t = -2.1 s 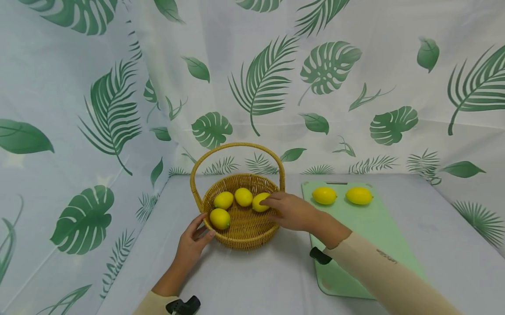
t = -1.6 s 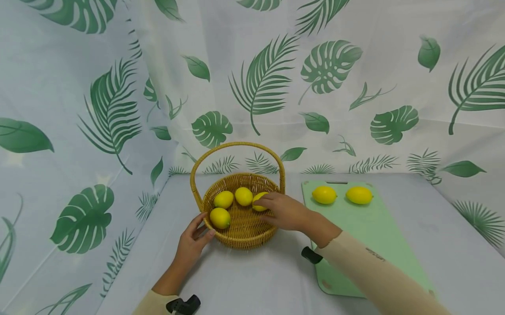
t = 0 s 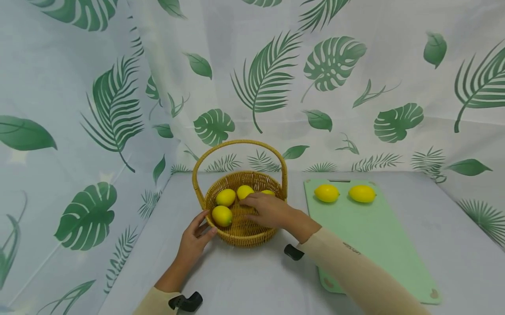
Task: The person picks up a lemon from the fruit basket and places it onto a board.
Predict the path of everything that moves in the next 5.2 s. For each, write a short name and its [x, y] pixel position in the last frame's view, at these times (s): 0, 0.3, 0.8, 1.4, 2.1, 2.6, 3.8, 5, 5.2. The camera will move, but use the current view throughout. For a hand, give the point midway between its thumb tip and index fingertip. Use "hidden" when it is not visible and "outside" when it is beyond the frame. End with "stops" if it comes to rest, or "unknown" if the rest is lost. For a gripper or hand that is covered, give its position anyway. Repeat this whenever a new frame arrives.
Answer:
right hand: [250, 211] [247, 211] [241, 212] [234, 211] [228, 213] [223, 213] [225, 216] [232, 217] [232, 217]

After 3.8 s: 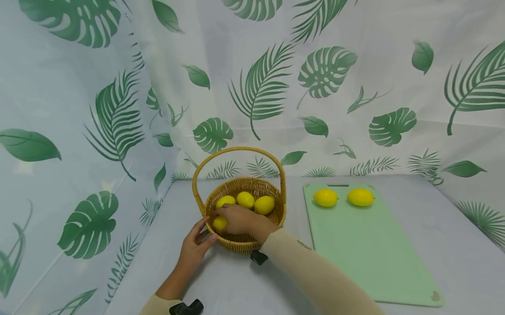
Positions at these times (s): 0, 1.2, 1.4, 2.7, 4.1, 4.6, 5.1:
yellow lemon: [221, 223] [224, 225] [223, 225] [230, 224] [244, 224] [252, 221] [264, 218]
right hand: [225, 222] [231, 222] [232, 222] [238, 222] [252, 222] [259, 220] [271, 218]

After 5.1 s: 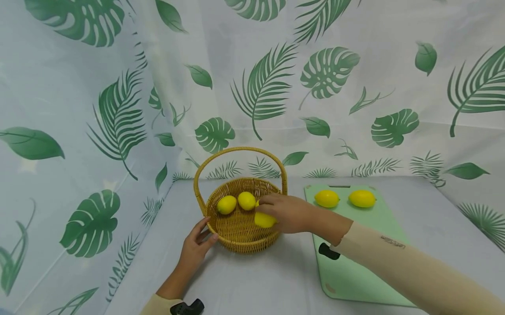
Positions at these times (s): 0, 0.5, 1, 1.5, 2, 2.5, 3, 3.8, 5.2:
yellow lemon: [265, 219] [278, 215] [292, 210] [303, 209] [311, 214] [319, 216] [325, 219] [331, 218] [331, 219]
right hand: [273, 218] [284, 216] [297, 211] [309, 211] [317, 215] [325, 217] [330, 220] [338, 218] [337, 220]

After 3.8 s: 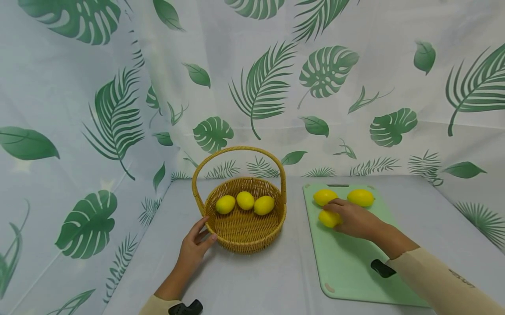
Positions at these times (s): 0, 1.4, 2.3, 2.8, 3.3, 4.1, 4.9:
right hand: [336, 218] [336, 219] [338, 220] [338, 222] [337, 221] [320, 215] [283, 208]

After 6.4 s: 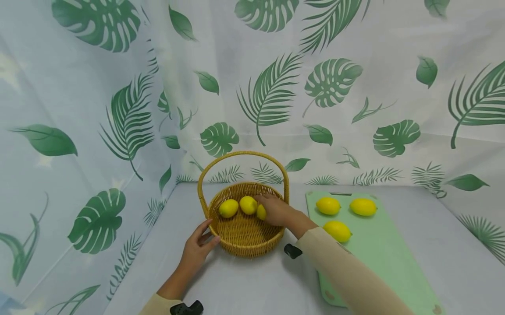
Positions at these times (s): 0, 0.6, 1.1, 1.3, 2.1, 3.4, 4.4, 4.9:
yellow lemon: [264, 211] [259, 214] [258, 215] [259, 216] [257, 216] [270, 215] [289, 213] [303, 212]
right hand: [268, 207] [265, 206] [265, 207] [265, 208] [265, 214] [276, 215] [295, 215] [309, 215]

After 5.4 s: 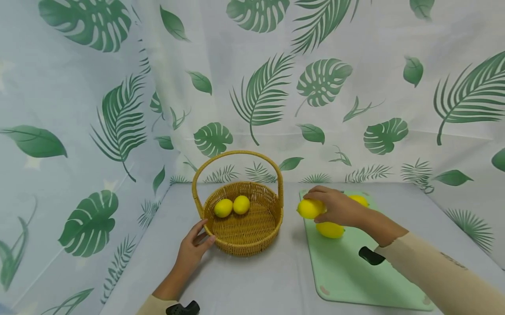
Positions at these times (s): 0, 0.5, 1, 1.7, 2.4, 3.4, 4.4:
yellow lemon: [311, 207] [325, 207] [339, 211] [353, 214] [364, 222] [371, 228] [372, 229]
right hand: [316, 210] [330, 209] [344, 211] [358, 215] [370, 223] [375, 228] [377, 229]

